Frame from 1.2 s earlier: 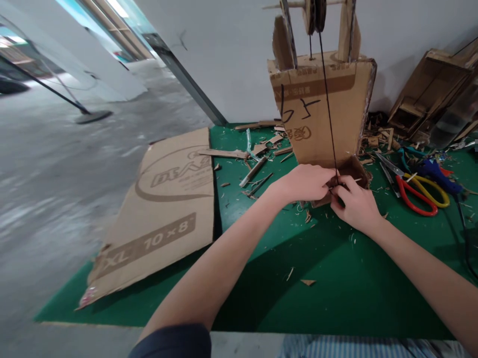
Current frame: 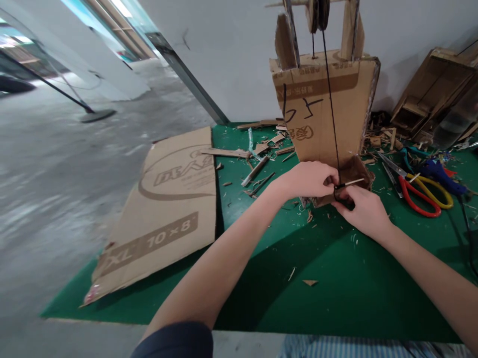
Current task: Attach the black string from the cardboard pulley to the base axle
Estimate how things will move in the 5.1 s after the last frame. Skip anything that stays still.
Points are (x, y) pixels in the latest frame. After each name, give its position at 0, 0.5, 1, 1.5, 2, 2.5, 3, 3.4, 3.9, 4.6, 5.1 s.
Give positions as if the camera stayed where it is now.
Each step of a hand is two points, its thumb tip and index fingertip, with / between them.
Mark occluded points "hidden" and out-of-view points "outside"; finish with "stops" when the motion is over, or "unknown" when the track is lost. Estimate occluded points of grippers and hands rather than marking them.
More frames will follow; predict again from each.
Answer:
right hand: (336, 202)/(341, 200) (337, 198)/(339, 199) (346, 194)/(343, 194) (347, 206)/(345, 209) (346, 190)/(342, 190) (341, 184)/(340, 184) (341, 190)/(337, 189) (344, 186)/(339, 189) (343, 185)/(338, 189) (343, 190)/(338, 187) (342, 187)/(342, 191)

